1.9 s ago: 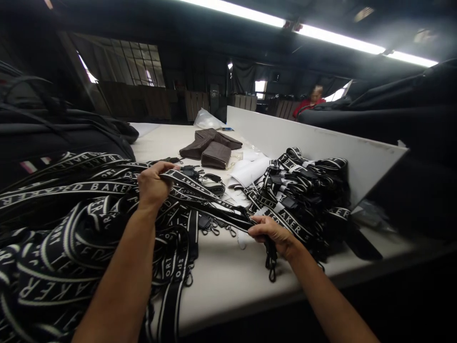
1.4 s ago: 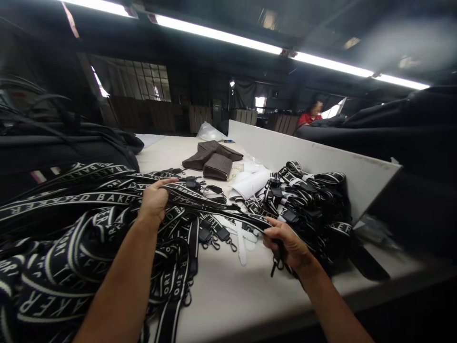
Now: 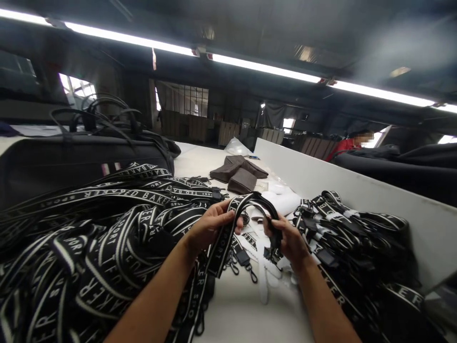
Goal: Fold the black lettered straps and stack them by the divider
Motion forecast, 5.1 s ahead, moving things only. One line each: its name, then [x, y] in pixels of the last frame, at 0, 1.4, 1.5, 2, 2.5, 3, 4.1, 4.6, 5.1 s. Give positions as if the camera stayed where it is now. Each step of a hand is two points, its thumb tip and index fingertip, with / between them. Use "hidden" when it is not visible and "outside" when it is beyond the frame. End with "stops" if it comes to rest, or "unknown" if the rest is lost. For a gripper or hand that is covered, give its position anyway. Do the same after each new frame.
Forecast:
black lettered strap with clips: [250, 200] [251, 241] [253, 242] [274, 235] [277, 242] [270, 243] [236, 211] stops
white serrated tie strip: hidden hidden hidden hidden hidden hidden [260, 272] [260, 272] [255, 228]
left hand: [237, 213]/[240, 211] [254, 228]/[254, 218] [255, 231]/[254, 215] [269, 259]/[264, 224] [278, 249]/[269, 243] [276, 249]/[272, 242] [241, 210]/[239, 211] stops
right hand: [272, 219]/[268, 214] [267, 219]/[254, 215] [261, 221]/[255, 216] [279, 212]/[276, 214] [284, 211]/[288, 220] [285, 207]/[282, 220] [248, 252]/[248, 250] [249, 241]/[248, 239] [252, 234]/[253, 234]

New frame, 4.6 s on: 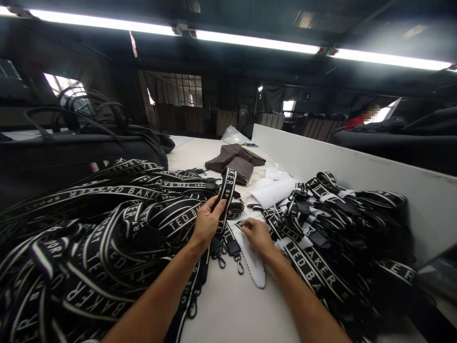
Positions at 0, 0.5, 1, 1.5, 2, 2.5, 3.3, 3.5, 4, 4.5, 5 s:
black lettered strap with clips: [224, 201] [222, 201] [222, 200] [231, 209] [229, 206] [230, 208] [242, 218] [241, 218] [233, 213] [232, 215] [235, 226]
white serrated tie strip: [253, 257] [249, 216] [247, 216] [248, 202] [247, 224] [254, 217] [238, 206] [237, 207] [238, 219] [239, 213] [240, 213]
left hand: [227, 199]/[228, 197] [227, 200]/[228, 198] [226, 199]/[227, 198] [236, 206]/[239, 206] [232, 203]/[235, 206] [231, 202]/[237, 204] [243, 220]/[244, 210] [243, 221]/[246, 210] [236, 216]/[240, 208] [232, 218]/[236, 208] [239, 227]/[242, 221]
right hand: [243, 229]/[242, 226] [246, 222]/[248, 222] [246, 223]/[249, 226] [246, 207]/[245, 212] [246, 211]/[239, 207] [244, 215]/[241, 210] [242, 219]/[248, 228] [241, 219]/[247, 226] [240, 214]/[243, 217] [239, 217]/[235, 219] [241, 216]/[237, 217]

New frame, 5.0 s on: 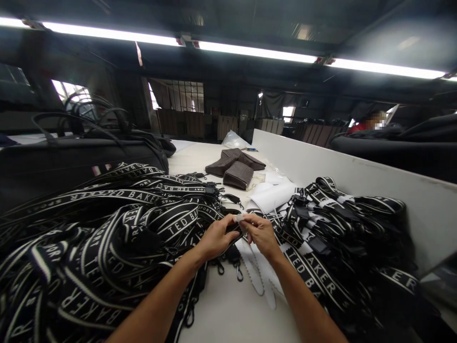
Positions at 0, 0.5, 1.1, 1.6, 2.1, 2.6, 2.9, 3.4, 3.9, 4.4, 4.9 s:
black lettered strap with clips: [234, 232] [233, 239] [230, 247] [228, 246] [229, 249] [230, 248] [229, 248] [229, 247] [230, 237] [239, 231] [307, 192]
white serrated tie strip: [240, 218] [237, 219] [232, 229] [232, 228] [234, 227] [237, 227] [236, 228] [233, 229] [231, 225] [235, 221] [295, 186]
left hand: [239, 233]/[242, 226] [236, 218]/[238, 223] [232, 224]/[233, 231] [231, 223]/[233, 228] [234, 224]/[237, 230] [236, 224]/[235, 234] [237, 226]/[234, 229] [232, 224]/[233, 229] [230, 215]/[226, 221] [235, 214]/[231, 219] [231, 216]/[229, 215]
right hand: [240, 221]/[237, 222] [240, 222]/[237, 221] [233, 227]/[234, 233] [232, 227]/[232, 229] [234, 225]/[238, 226] [239, 228]/[239, 228] [237, 229]/[238, 229] [234, 224]/[237, 239] [235, 224]/[240, 239] [240, 216]/[241, 224] [310, 180]/[303, 190]

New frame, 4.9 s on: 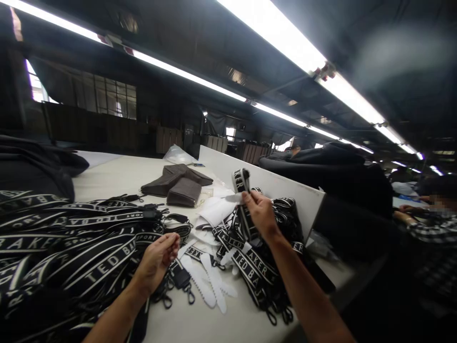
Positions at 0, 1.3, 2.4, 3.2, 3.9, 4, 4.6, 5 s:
black lettered strap with clips: [245, 202] [268, 202] stops
white serrated tie strip: [236, 198] hidden hidden [269, 202] stops
black lettered strap with clips: hidden [151, 241] [251, 177] [234, 229] [229, 209] [234, 214] [311, 209] [248, 211]
left hand: [180, 238]/[178, 238] [172, 247]/[171, 244] [193, 231]/[200, 223] [200, 234]/[195, 247] [180, 204]/[184, 203] [203, 218]/[198, 210] [320, 312]/[298, 254] [238, 204]/[239, 199]
right hand: [244, 193]/[241, 201] [164, 234]/[168, 234] [255, 177]/[261, 180] [274, 260]/[265, 252] [277, 249]/[262, 241] [289, 240]/[274, 261] [366, 201]/[321, 228] [302, 267]/[281, 284]

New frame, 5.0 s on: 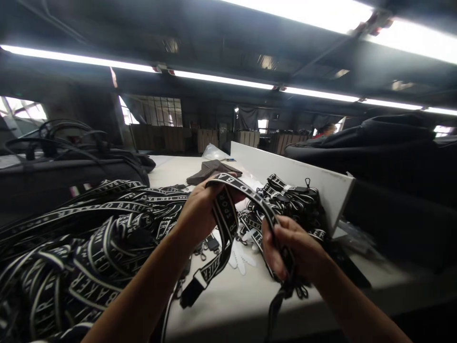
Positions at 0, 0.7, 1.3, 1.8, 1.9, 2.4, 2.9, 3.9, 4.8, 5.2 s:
black lettered strap with clips: [239, 186] [234, 207] [220, 228] [219, 235] [222, 235] [242, 269] [226, 239] [217, 241] [215, 239] [214, 233]
left hand: [231, 180]/[238, 179] [228, 162]/[233, 151] [206, 185]/[205, 177] [215, 188]/[217, 177] [222, 190]/[224, 178] [266, 259]/[288, 267] [206, 218]/[210, 214] [219, 220]/[218, 230] [223, 225]/[224, 231] [224, 231]/[223, 227]
right hand: [276, 226]/[263, 240] [265, 269]/[258, 298] [242, 261]/[236, 274] [233, 281]/[225, 267] [232, 292]/[221, 286] [224, 236]/[222, 239] [229, 205]/[229, 196] [214, 219]/[211, 214] [227, 208]/[226, 202] [212, 213]/[216, 212]

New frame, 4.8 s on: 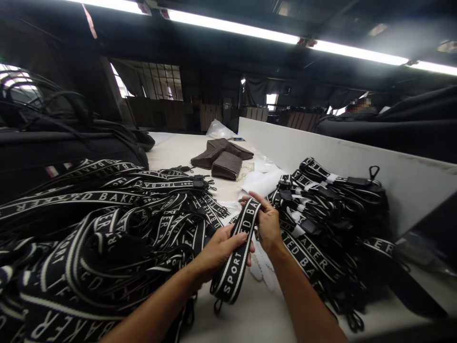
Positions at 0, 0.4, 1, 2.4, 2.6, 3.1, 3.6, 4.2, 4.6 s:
black lettered strap with clips: [238, 248] [236, 240] [245, 232] [203, 209] [201, 208] [199, 205] [202, 206] [232, 228] [224, 220]
white serrated tie strip: hidden hidden hidden [248, 241] [241, 235] [233, 215] [240, 217] [266, 208] [255, 212]
left hand: [250, 231]/[249, 236] [250, 237]/[247, 230] [252, 237]/[251, 228] [207, 200]/[209, 204] [206, 199]/[209, 203] [205, 200]/[208, 203] [208, 201]/[211, 203] [239, 222]/[239, 221] [232, 217]/[233, 218]
right hand: [251, 203]/[248, 195] [233, 212]/[236, 207] [251, 200]/[255, 204] [239, 228]/[239, 227] [235, 210]/[233, 208] [226, 201]/[229, 200] [236, 216]/[236, 212] [250, 212]/[248, 217] [247, 216]/[245, 215]

